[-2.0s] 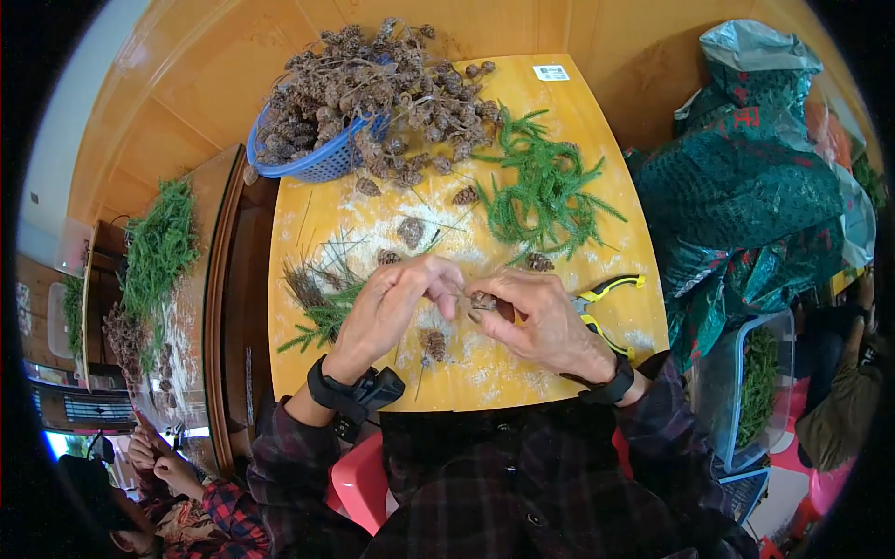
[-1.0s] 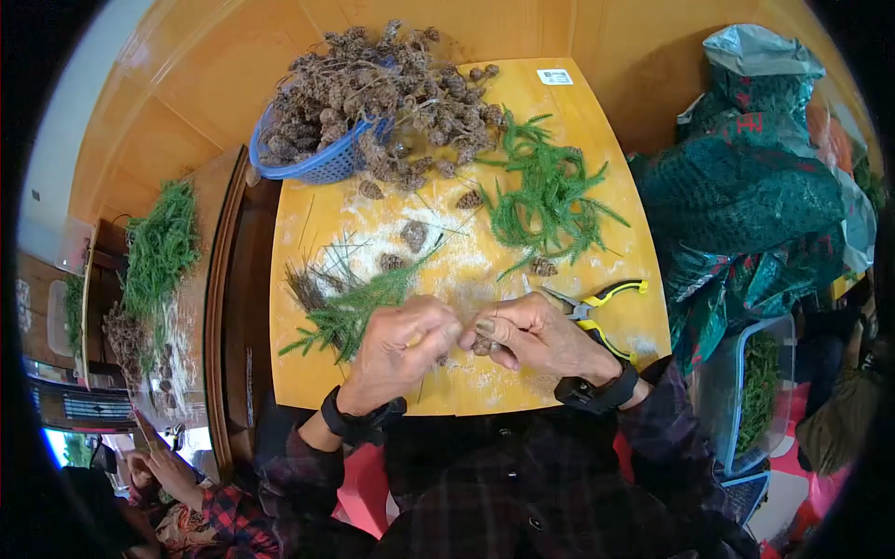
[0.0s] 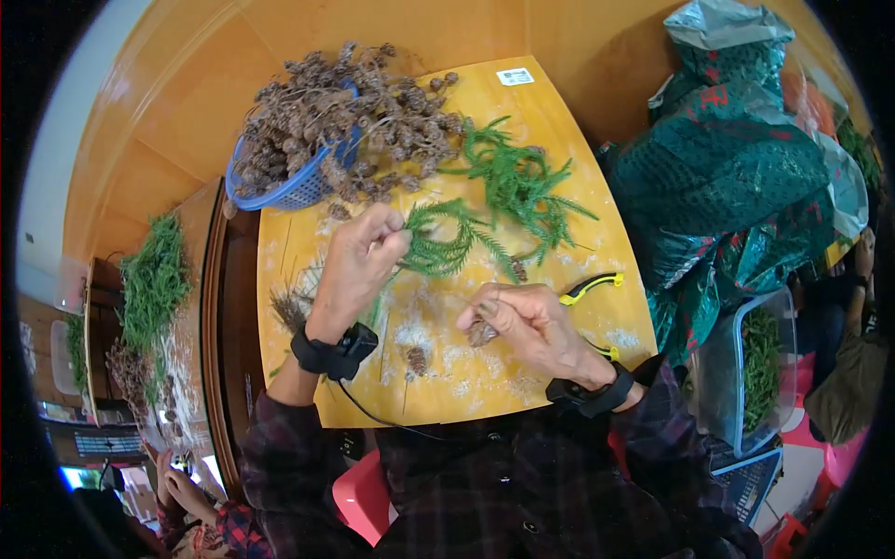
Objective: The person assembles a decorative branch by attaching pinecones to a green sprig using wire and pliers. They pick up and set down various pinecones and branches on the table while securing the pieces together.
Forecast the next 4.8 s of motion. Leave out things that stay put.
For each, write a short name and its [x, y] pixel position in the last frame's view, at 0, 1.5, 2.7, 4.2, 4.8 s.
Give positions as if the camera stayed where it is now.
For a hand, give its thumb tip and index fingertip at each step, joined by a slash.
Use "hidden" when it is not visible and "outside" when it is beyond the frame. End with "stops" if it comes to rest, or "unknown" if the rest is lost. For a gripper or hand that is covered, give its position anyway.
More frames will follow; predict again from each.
small brown pinecone with wire: [481, 333] [459, 358] [483, 323] [487, 323] [487, 312]
looped green sprig: [445, 240] [449, 299] [449, 303] [451, 321] [450, 292]
left hand: [403, 239]/[397, 239] [426, 303]/[434, 296] [428, 316]/[431, 301] [421, 316]/[432, 300] [411, 306]/[412, 287]
right hand: [483, 306]/[466, 326] [462, 361]/[464, 355] [489, 306]/[473, 315] [488, 296]/[473, 318] [500, 295]/[479, 296]

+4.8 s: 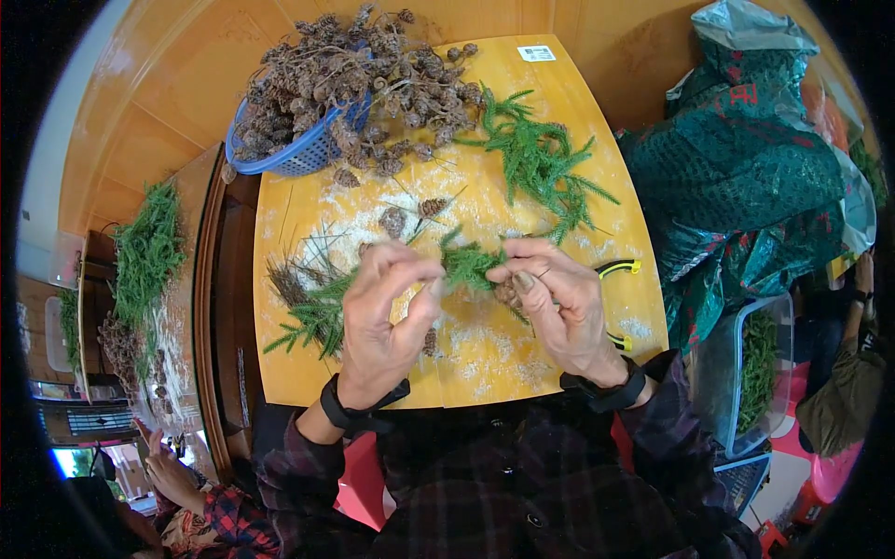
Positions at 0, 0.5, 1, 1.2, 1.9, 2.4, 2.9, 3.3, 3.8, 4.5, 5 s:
small brown pinecone with wire: [508, 291] [502, 314] [503, 311] [507, 311] [500, 321] [499, 321] [499, 306] [493, 308] [487, 311] [491, 320] [493, 330]
looped green sprig: [470, 267] [459, 298] [468, 316] [467, 312] [465, 320] [465, 321] [460, 302] [464, 300] [473, 307] [480, 315] [481, 351]
left hand: [425, 280]/[427, 259] [435, 290]/[442, 271] [448, 306]/[457, 272] [447, 307]/[455, 279] [448, 298]/[453, 280] [453, 305]/[460, 288] [444, 296]/[450, 289] [442, 282]/[447, 268] [465, 291]/[461, 275] [470, 308]/[474, 287] [478, 323]/[482, 324]
right hand: [524, 274]/[498, 274] [512, 300]/[490, 288] [503, 282]/[486, 307] [509, 277]/[486, 305] [499, 293]/[487, 310] [497, 294]/[486, 310] [504, 285]/[487, 283] [498, 326]/[492, 303] [503, 306]/[500, 290] [502, 302]/[509, 298] [494, 314]/[497, 310]

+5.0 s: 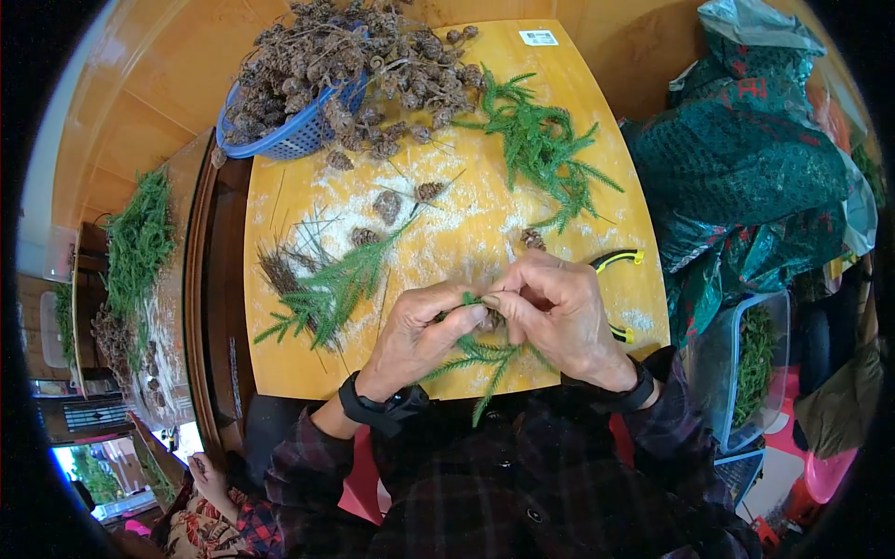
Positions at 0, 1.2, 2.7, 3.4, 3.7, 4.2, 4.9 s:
small brown pinecone with wire: [491, 320] [489, 338] [481, 352] [476, 351] [474, 380] [480, 369] [480, 387]
looped green sprig: [478, 341] [487, 355] [470, 372] [472, 371] [463, 394] [471, 384] [469, 399]
left hand: [476, 313]/[479, 313] [486, 331]/[489, 325] [476, 327]/[480, 331] [476, 332]/[479, 329] [475, 356]/[479, 355] [476, 355]/[488, 345] [484, 361]/[484, 363]
right hand: [493, 303]/[496, 299] [497, 283]/[493, 281] [487, 332]/[489, 314] [499, 306]/[502, 312] [491, 356]/[484, 326] [496, 315]/[502, 319] [489, 348]/[512, 340]

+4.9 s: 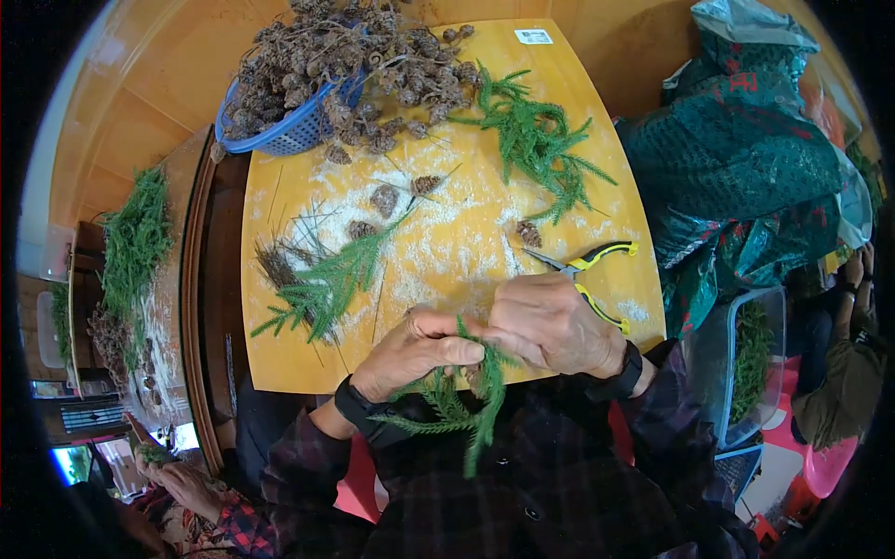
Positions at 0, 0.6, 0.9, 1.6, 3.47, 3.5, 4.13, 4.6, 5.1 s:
small brown pinecone with wire: [475, 377] [478, 323] [482, 328] [472, 323] [478, 337] [478, 337] [479, 321] [479, 311] hidden
looped green sprig: [464, 389] [482, 342] [484, 348] [476, 344] [474, 358] [474, 358] [476, 343] [486, 333] [552, 285]
yellow and black pliers: [572, 270] [568, 274] [577, 283] [549, 303] [549, 332] [549, 332] [555, 315] [545, 286] [554, 281]
left hand: [479, 351]/[479, 353] [474, 304]/[478, 297] [482, 309]/[486, 301] [473, 302]/[477, 298] [478, 330]/[479, 324] [479, 332]/[479, 326] [480, 314]/[485, 303] [464, 298]/[474, 288] [471, 285]/[478, 265]
right hand: [484, 337]/[507, 329] [576, 315]/[591, 251] [583, 309]/[587, 265] [560, 323]/[566, 286] [561, 363]/[557, 341] [562, 364]/[559, 343] [560, 346]/[556, 333] [554, 311]/[570, 282] [567, 279]/[564, 268]

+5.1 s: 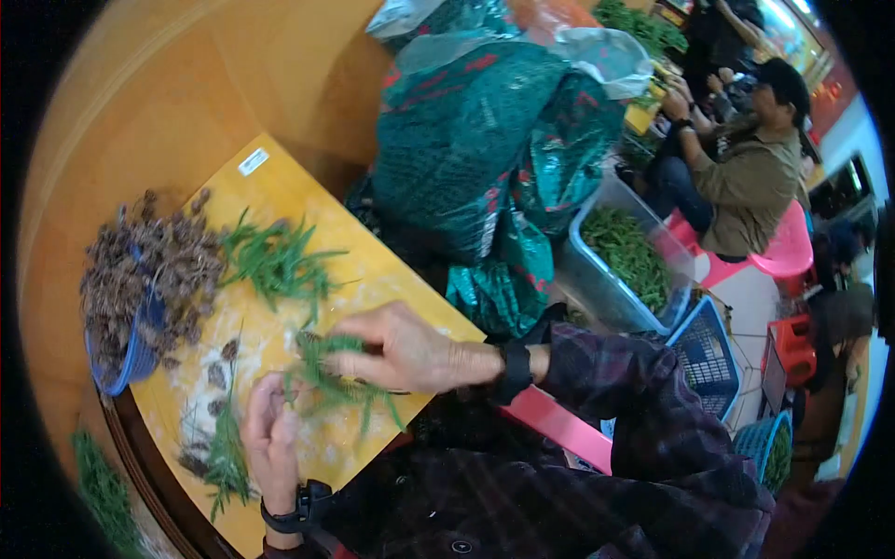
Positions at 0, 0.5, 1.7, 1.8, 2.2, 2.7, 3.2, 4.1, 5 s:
looped green sprig: [336, 372] [639, 230] hidden hidden hidden hidden hidden hidden hidden
small brown pinecone with wire: hidden hidden hidden hidden hidden hidden [256, 366] [307, 414] [304, 411]
looped green sprig: hidden hidden [232, 299] [242, 300] [258, 304] stops
bunch of green sprigs: [274, 260] [274, 260] [217, 262] [232, 256] [240, 256] stops
left hand: [283, 408]/[282, 390] [316, 392]/[324, 378] [303, 416]/[309, 408] [296, 416]/[298, 406] [226, 400]/[223, 390] [217, 323]/[212, 301] [268, 376]/[258, 367] [273, 388]/[288, 407] [267, 381]/[279, 389]
right hand: [340, 361]/[339, 352] [656, 221]/[651, 228] [229, 267]/[246, 283] [252, 281]/[268, 291] [255, 356]/[263, 358] [263, 356]/[268, 360] [266, 357]/[260, 342] [295, 399]/[308, 397] [292, 397]/[305, 403]

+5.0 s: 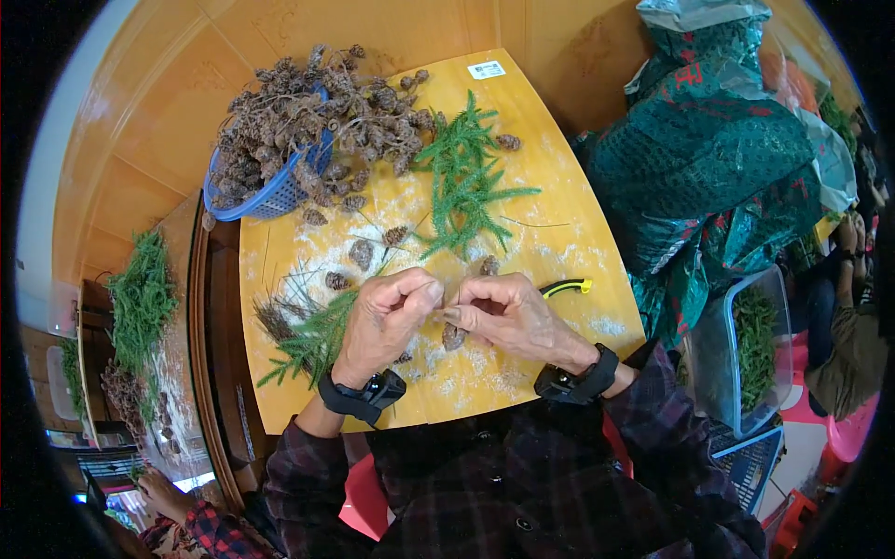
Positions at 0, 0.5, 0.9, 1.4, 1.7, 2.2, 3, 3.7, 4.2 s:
small brown pinecone with wire: [453, 335] [458, 315] [488, 283] [487, 301] [499, 273] [498, 270] [485, 297] stops
looped green sprig: [461, 215] [458, 205] [427, 257] [451, 277] [467, 254] [442, 262] [460, 287] [454, 273] [443, 276]
left hand: [432, 288]/[436, 301] [426, 212]/[414, 224] [397, 266]/[383, 281] [414, 271]/[425, 264] [422, 292]/[430, 266] [407, 282]/[417, 276] [448, 305]/[449, 295] [438, 288]/[442, 278] [426, 287]/[427, 280]
right hand: [450, 317]/[457, 327] [455, 297]/[453, 304] [495, 257]/[488, 272] [484, 272]/[480, 291] [507, 241]/[498, 254] [514, 239]/[506, 260] [489, 264]/[486, 281] [465, 311]/[467, 300] [488, 280]/[483, 274]

